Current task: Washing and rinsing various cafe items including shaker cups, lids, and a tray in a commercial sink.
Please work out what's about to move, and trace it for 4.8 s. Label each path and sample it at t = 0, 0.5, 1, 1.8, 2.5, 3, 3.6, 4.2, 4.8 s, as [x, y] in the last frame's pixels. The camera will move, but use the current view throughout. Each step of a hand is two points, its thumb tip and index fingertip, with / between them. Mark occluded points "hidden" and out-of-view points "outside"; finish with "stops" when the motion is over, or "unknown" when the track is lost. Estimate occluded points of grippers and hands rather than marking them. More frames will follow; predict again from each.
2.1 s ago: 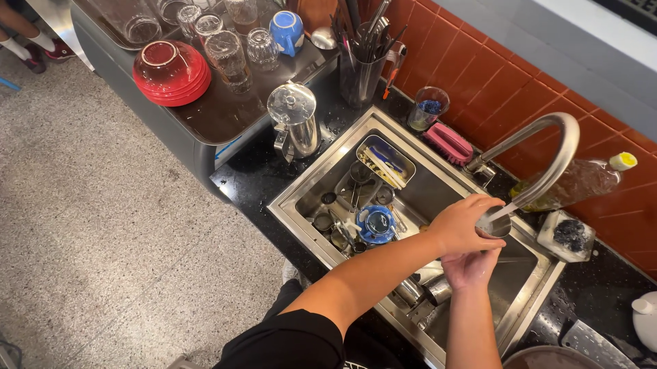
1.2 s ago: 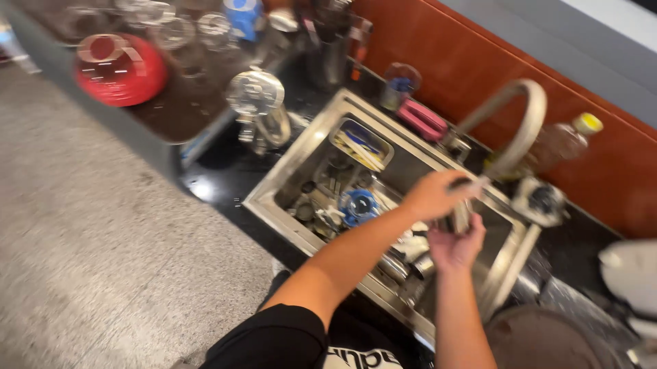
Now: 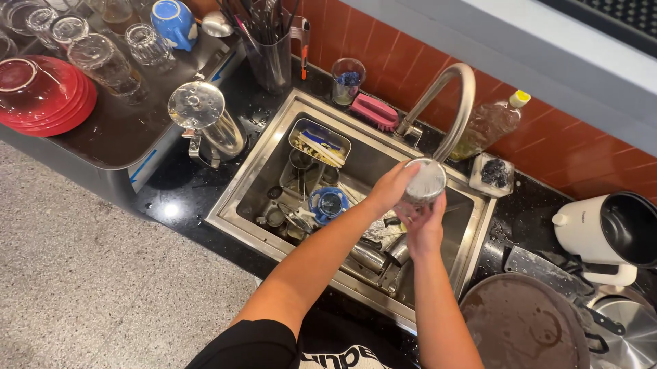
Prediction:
large steel shaker cup: [421, 184] [420, 181] [419, 184] [431, 184] [436, 170] [435, 185] [424, 176] [429, 195] [417, 194]
left hand: [414, 171]/[417, 162] [412, 170]/[403, 164] [430, 187]/[416, 165] [440, 203]/[434, 153] [449, 195]/[425, 148] [443, 185]/[434, 159] [404, 160]/[406, 175] [446, 194]/[444, 187] [440, 193]/[409, 167]
right hand: [440, 198]/[441, 185] [425, 193]/[458, 176] [406, 201]/[433, 180] [450, 186]/[434, 177] [446, 185]/[417, 167] [453, 190]/[437, 176] [405, 180]/[441, 164] [458, 191]/[434, 175] [435, 195]/[418, 198]

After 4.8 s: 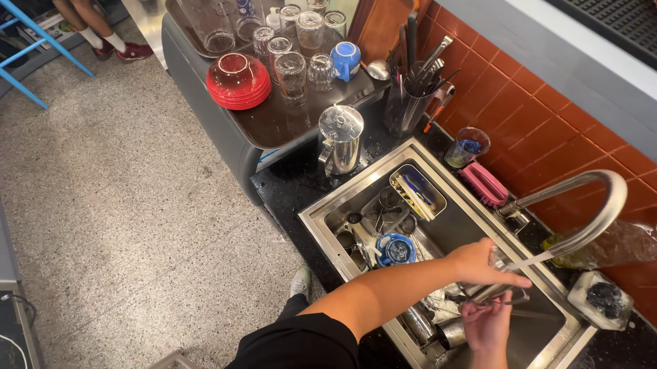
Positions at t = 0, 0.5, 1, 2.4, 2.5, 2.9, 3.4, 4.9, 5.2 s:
large steel shaker cup: [490, 282] [465, 287] [463, 288] [482, 283] [479, 283] [501, 282] [497, 262] [500, 278] [500, 278]
left hand: [522, 289]/[490, 253] [495, 293]/[458, 267] [496, 297]/[461, 270] [492, 260]/[472, 259] [486, 257]/[469, 265] [478, 253]/[473, 250] [481, 253]/[480, 245] [511, 268]/[486, 245] [507, 289]/[489, 245]
right hand: [509, 292]/[488, 287] [492, 292]/[482, 292] [488, 294]/[478, 294] [505, 297]/[487, 284] [502, 294]/[502, 289] [493, 285]/[540, 285] [503, 264]/[542, 260] [525, 294]/[508, 271] [525, 296]/[501, 274]

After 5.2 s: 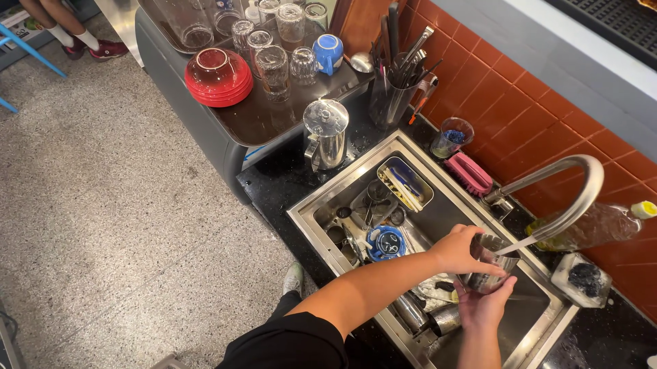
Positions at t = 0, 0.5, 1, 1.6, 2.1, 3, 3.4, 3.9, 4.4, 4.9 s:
large steel shaker cup: [491, 263] [488, 264] [504, 262] [500, 259] [492, 270] [476, 277] [483, 263] [509, 264] [489, 257] [480, 261]
left hand: [498, 273]/[480, 231] [497, 273]/[482, 235] [511, 270]/[509, 242] [497, 284]/[491, 229] [490, 290]/[486, 245] [458, 252]/[448, 283] [490, 253]/[475, 235] [505, 283]/[511, 242] [494, 287]/[496, 237] [488, 283]/[489, 233]
right hand: [515, 279]/[492, 259] [516, 280]/[494, 259] [531, 278]/[490, 251] [528, 280]/[499, 255] [504, 280]/[481, 260] [470, 280]/[495, 282] [502, 278]/[504, 271] [536, 279]/[499, 252] [499, 268]/[477, 256] [495, 270]/[472, 259]

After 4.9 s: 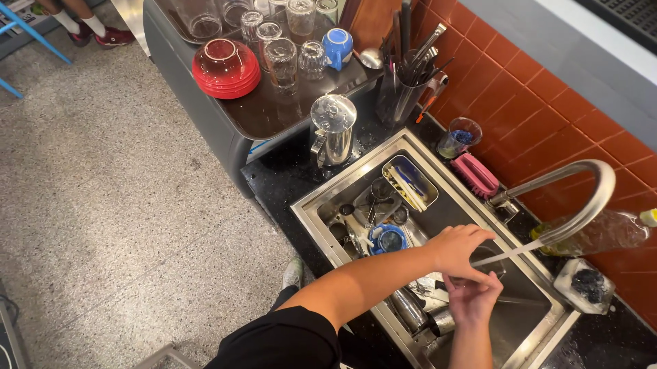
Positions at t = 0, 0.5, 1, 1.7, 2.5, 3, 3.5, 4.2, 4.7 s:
large steel shaker cup: [483, 264] [498, 266] [503, 269] [507, 263] [488, 273] [487, 275] [466, 275] [451, 298] [332, 129]
left hand: [490, 287]/[493, 237] [498, 287]/[499, 247] [493, 241]/[487, 256] [496, 237]/[488, 254] [499, 303]/[500, 250] [497, 296]/[500, 237] [475, 267]/[466, 243] [440, 321]/[455, 269] [340, 160]/[322, 87]
right hand: [497, 274]/[474, 262] [519, 287]/[489, 266] [475, 269]/[536, 267] [492, 266]/[532, 259] [514, 290]/[492, 270] [496, 279]/[479, 266] [494, 283]/[482, 272] [439, 308]/[479, 294] [390, 287]/[398, 273]

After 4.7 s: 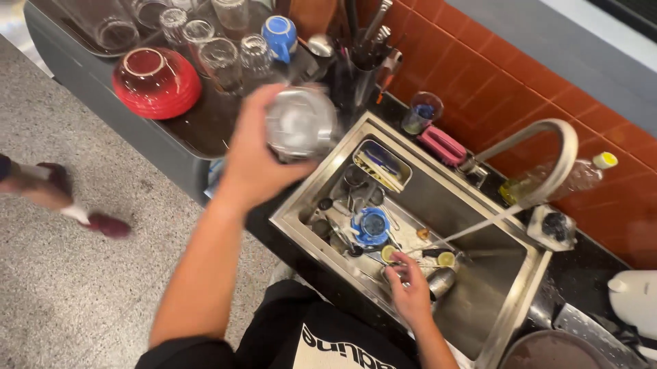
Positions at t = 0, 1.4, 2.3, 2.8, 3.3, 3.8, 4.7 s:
large steel shaker cup: [299, 124] [198, 124] stops
small steel cup: [338, 242] [338, 242] [338, 242] [338, 242] [384, 231] [454, 237] [395, 263]
wire mesh strainer: [368, 261] [352, 219] [414, 270] stops
left hand: [318, 163]/[281, 87] [260, 164]/[248, 148] [342, 215]/[338, 206] [331, 205]/[325, 204] [336, 208]/[331, 207] [434, 263]/[438, 222] [414, 256]/[400, 267]
right hand: [388, 268]/[394, 253] [365, 228]/[368, 231] [429, 282]/[422, 288] [355, 256]/[349, 241] [381, 246]/[389, 245] [444, 250]/[455, 251] [538, 220]/[547, 216]

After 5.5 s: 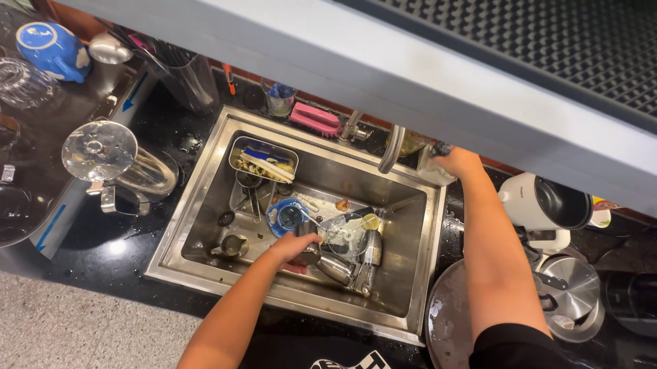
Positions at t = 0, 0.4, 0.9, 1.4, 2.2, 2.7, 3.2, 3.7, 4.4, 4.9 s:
small steel cup: [307, 244] [310, 237] [324, 222] [327, 227] [328, 224] [320, 233] [307, 232] [307, 237] [317, 229] [314, 247]
black scrubbing sponge: [440, 151] [457, 151] [346, 202] [342, 213] [357, 244] [338, 237] [326, 235] [327, 246] [329, 248] [330, 259]
left hand: [320, 238]/[313, 247] [319, 234]/[308, 230] [310, 203]/[309, 206] [308, 204]/[326, 205] [327, 210]/[318, 202] [305, 205]/[329, 216] [285, 199]/[323, 214] [316, 260]/[314, 218] [316, 243]/[326, 211] [306, 247]/[322, 226]
right hand: [434, 160]/[447, 143] [448, 151]/[457, 156] [355, 206]/[358, 197] [335, 224]/[332, 207] [357, 237]/[363, 221] [335, 238]/[333, 220] [324, 246]/[322, 226] [331, 243]/[325, 227] [324, 252]/[330, 240] [313, 262]/[317, 251]

